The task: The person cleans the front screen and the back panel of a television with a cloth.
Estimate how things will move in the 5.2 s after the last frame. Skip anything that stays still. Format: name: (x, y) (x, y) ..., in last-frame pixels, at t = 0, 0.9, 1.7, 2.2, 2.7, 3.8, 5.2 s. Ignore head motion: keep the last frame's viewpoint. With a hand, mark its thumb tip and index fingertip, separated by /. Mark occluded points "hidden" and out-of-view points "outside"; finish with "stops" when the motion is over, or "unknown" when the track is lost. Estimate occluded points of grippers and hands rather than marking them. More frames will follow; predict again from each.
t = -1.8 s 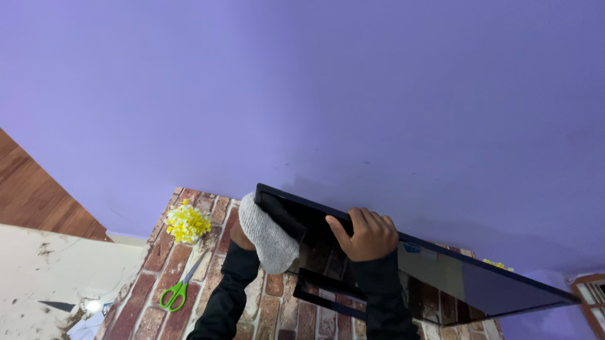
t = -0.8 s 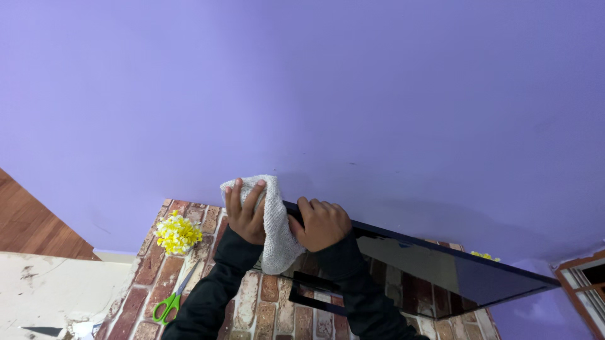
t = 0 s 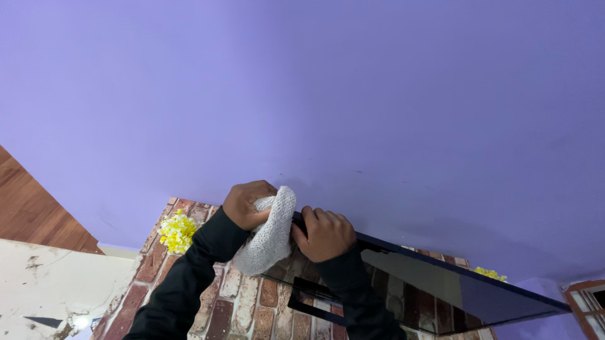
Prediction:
light gray knitted cloth: (271, 231) (249, 261) (262, 239) (257, 256) (263, 275) (285, 255) (284, 247)
left hand: (280, 209)/(278, 197) (243, 257)/(241, 239) (261, 226)/(250, 205) (252, 248)/(235, 219) (257, 263)/(242, 243) (280, 239)/(287, 228) (283, 228)/(267, 231)
right hand: (294, 225)/(308, 215) (292, 227)/(317, 227) (294, 229)/(320, 229) (296, 228)/(322, 230) (296, 227)/(323, 227) (299, 227)/(324, 230) (301, 228)/(327, 231)

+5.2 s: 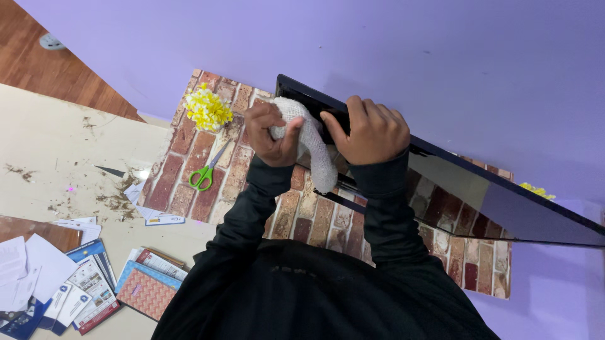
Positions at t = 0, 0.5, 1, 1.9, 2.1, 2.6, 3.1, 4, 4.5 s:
light gray knitted cloth: (306, 135) (296, 130) (298, 136) (291, 122) (292, 122) (289, 124) (281, 132) (294, 155) (292, 168)
left hand: (304, 114)/(286, 119) (312, 119)/(314, 116) (301, 121)/(301, 118) (298, 128)/(294, 114) (297, 127)/(292, 113) (294, 127)/(292, 113) (301, 141)/(295, 125) (305, 144)/(302, 127) (288, 153)/(275, 139)
right hand: (324, 113)/(355, 116) (327, 110)/(356, 115) (313, 113)/(342, 110) (317, 118)/(347, 110) (313, 120)/(346, 113) (316, 122)/(345, 112) (314, 120)/(345, 111) (324, 129)/(353, 135) (318, 130)/(351, 130)

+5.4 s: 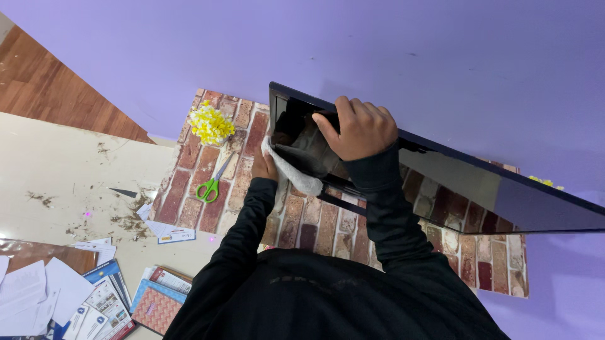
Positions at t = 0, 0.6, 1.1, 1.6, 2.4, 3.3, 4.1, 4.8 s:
light gray knitted cloth: (293, 174) (291, 152) (293, 184) (296, 166) (329, 200) (339, 205) (345, 219) (327, 198)
left hand: (267, 152)/(262, 140) (279, 126)/(264, 111) (276, 162)/(269, 157) (286, 150)/(273, 139) (321, 180)/(318, 180) (330, 179)/(328, 185) (347, 188)/(338, 191) (314, 171)/(313, 178)

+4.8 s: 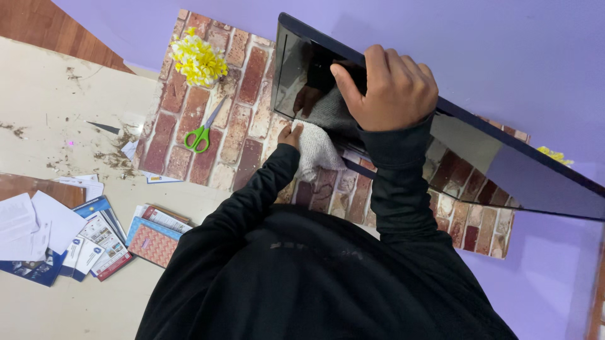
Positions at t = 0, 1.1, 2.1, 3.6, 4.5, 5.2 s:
light gray knitted cloth: (316, 149) (328, 193) (317, 199) (298, 150) (339, 183) (385, 179)
left hand: (302, 118)/(300, 127) (300, 151)/(302, 149) (305, 131)/(293, 126) (285, 131)/(283, 131) (281, 129)/(275, 130) (268, 97)/(274, 89)
right hand: (335, 64)/(375, 70) (325, 189)/(327, 161) (312, 198)/(313, 171) (295, 150)/(294, 133) (355, 175)/(355, 162) (400, 173)/(407, 165)

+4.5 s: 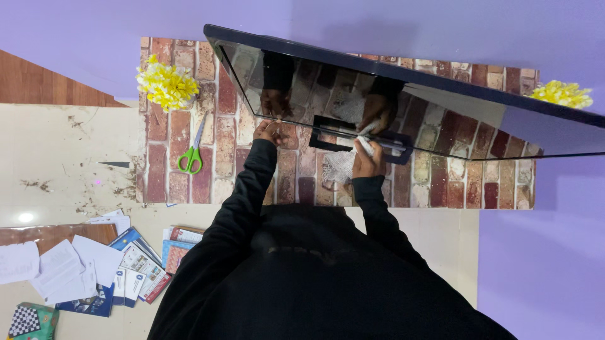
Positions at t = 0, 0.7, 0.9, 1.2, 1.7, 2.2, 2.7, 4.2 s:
light gray knitted cloth: (344, 162) (383, 148) (443, 140) (531, 140) (411, 123) (368, 133) (412, 120) (399, 168)
left hand: (280, 119)/(275, 121) (257, 88)/(263, 79) (264, 88)/(273, 80) (266, 89)/(273, 84) (261, 89)/(270, 92) (259, 90)/(267, 88) (258, 89)/(267, 89) (384, 184)/(383, 170)
right hand: (359, 151)/(357, 137) (400, 139)/(403, 129) (467, 134)/(481, 121) (568, 142)/(604, 124) (426, 120)/(439, 107) (375, 121)/(375, 114) (433, 114)/(449, 96) (416, 167)/(411, 150)

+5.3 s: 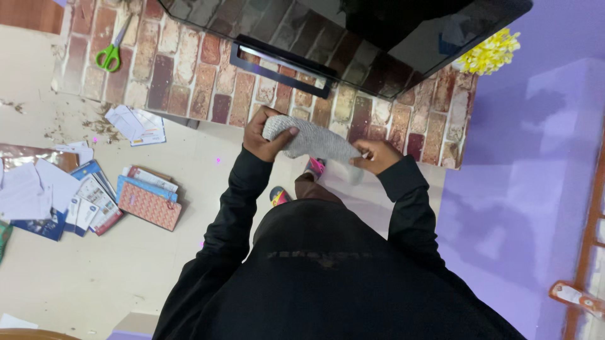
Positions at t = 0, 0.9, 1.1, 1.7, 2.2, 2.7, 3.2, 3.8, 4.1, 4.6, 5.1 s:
light gray knitted cloth: (312, 143) (304, 153) (321, 146) (299, 146) (311, 139) (309, 134) (308, 137) (344, 132) (345, 125) (362, 130) (310, 134)
left hand: (294, 132)/(282, 123) (285, 146)/(269, 133) (279, 150)/(275, 138) (262, 125)/(264, 128) (265, 131)/(267, 130) (257, 116)/(247, 106) (268, 146)/(256, 110) (343, 174)/(346, 142) (355, 193)/(359, 180) (333, 152)/(335, 147) (293, 124)/(321, 120)
right hand: (350, 164)/(349, 153) (354, 128)/(351, 121) (372, 116)/(373, 105) (344, 135)/(345, 129) (357, 133)/(354, 128) (356, 124)/(364, 107) (350, 144)/(354, 111) (352, 114)/(361, 110) (383, 101)/(391, 101) (375, 103)/(384, 103) (299, 181)/(292, 174)

